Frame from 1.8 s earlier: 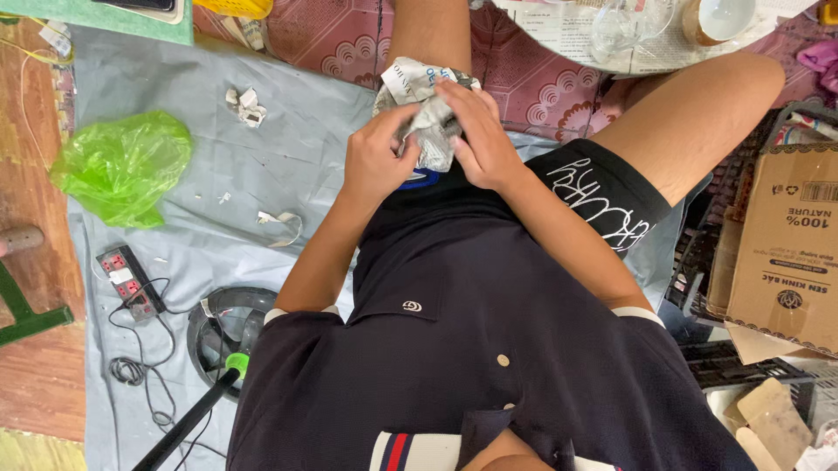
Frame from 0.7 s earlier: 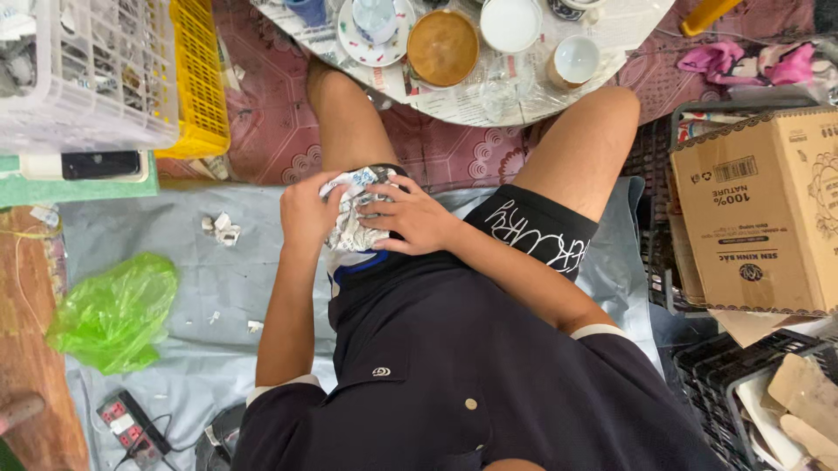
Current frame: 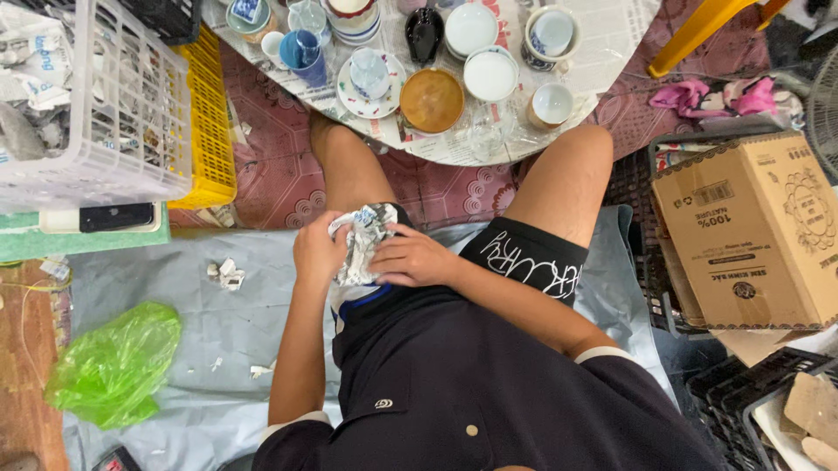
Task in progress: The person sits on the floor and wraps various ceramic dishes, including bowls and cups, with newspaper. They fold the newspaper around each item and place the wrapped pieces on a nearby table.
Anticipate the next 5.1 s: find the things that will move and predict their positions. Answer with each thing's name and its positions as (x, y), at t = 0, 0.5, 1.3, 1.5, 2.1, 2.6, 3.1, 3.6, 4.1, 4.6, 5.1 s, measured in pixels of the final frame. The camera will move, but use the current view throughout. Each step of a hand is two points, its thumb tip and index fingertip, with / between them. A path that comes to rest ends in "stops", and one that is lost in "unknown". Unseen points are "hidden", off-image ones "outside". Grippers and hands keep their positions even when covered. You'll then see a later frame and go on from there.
newspaper-wrapped bowl: (365, 242) (363, 236) (363, 233) (362, 232) (361, 234) (359, 231) (352, 225) (391, 159) (575, 45) (555, 5) (525, 10)
left hand: (348, 224)/(343, 217) (340, 220)/(334, 210) (339, 227)/(332, 217) (337, 226)/(331, 217) (339, 226)/(332, 217) (339, 223)/(333, 217) (324, 212)/(326, 206) (343, 206)/(335, 178) (487, 98)/(457, 48) (492, 114)/(484, 62) (491, 113)/(476, 59)
right hand: (384, 281)/(370, 267) (386, 264)/(370, 261) (378, 267)/(359, 258) (376, 266)/(359, 257) (373, 264)/(359, 258) (375, 265)/(359, 254) (370, 253)/(360, 240) (434, 165)/(399, 154) (633, 58)/(592, 40) outside outside

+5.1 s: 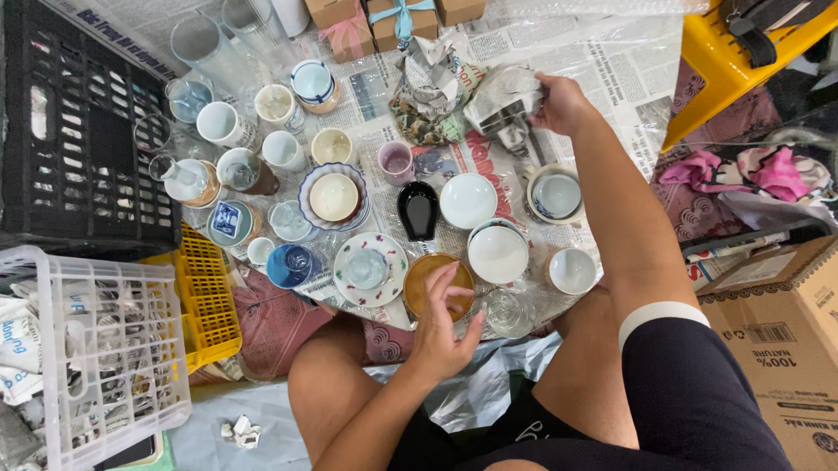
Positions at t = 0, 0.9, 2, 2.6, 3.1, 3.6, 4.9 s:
newspaper-wrapped bowl: (504, 105) (531, 120) (531, 120) (531, 120) (531, 120) hidden hidden
newspaper sheet: hidden hidden outside outside (491, 398) (488, 368) (463, 385)
left hand: (481, 314)/(450, 266) (347, 463)/(296, 461) outside outside (433, 405)/(412, 389) (475, 406)/(464, 374) (472, 433)/(462, 413)
right hand: (539, 69)/(523, 84) (395, 447)/(399, 386) outside outside/(433, 448) (494, 425)/(493, 400) (536, 336)/(501, 305) (526, 452)/(498, 355)

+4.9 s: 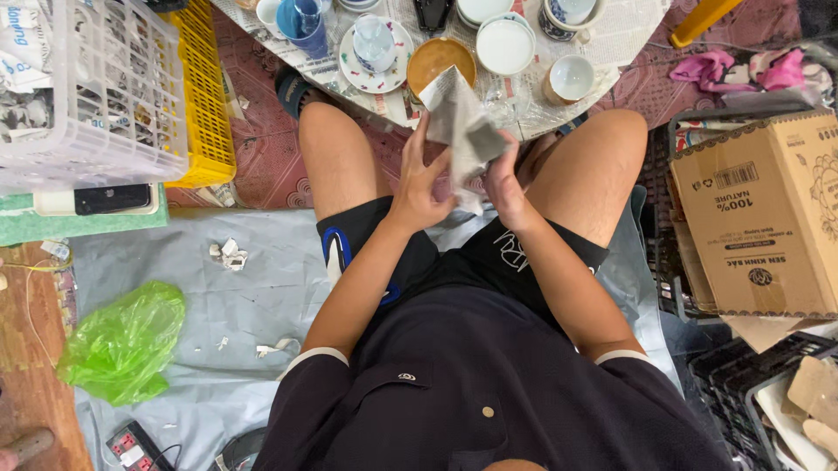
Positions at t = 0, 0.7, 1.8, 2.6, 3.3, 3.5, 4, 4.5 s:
newspaper sheet: (462, 131) (428, 161) (357, 217) (389, 174) (391, 176) (365, 163) (352, 193) (347, 202)
brown cup with white interior: (568, 80) (568, 80) (568, 80) (565, 83) (555, 52) (421, 128) (362, 193) (352, 197)
left hand: (460, 189)/(458, 149) (370, 145)/(357, 128) (411, 242)/(384, 185) (447, 200)/(433, 149) (438, 212)/(432, 200) (428, 234)/(420, 213) (424, 279)/(411, 245) (278, 195)/(261, 179)
right hand: (509, 180)/(495, 123) (484, 151)/(499, 126) (417, 198)/(420, 158) (534, 115)/(541, 115) (554, 99)/(550, 86) (451, 176)/(439, 169) (394, 234)/(373, 223) (377, 237)/(365, 229)

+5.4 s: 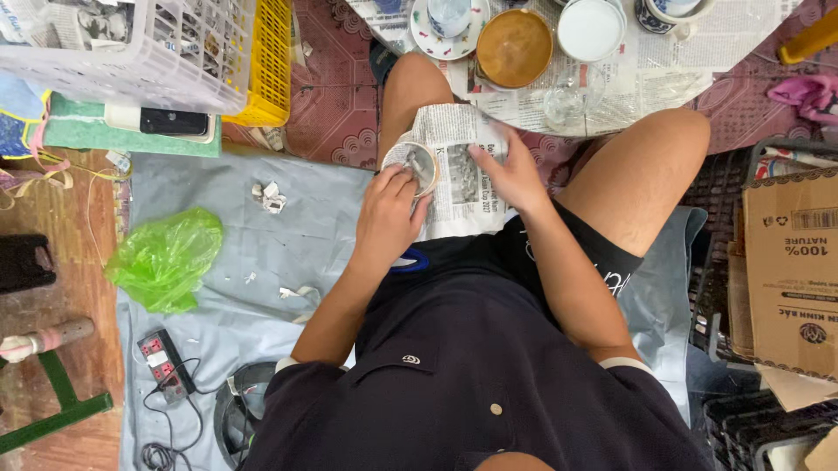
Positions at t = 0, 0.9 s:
newspaper sheet: (452, 170) (401, 200)
left hand: (428, 197)/(418, 177) (416, 175)/(419, 130)
right hand: (473, 146)/(484, 122) (406, 232)/(415, 182)

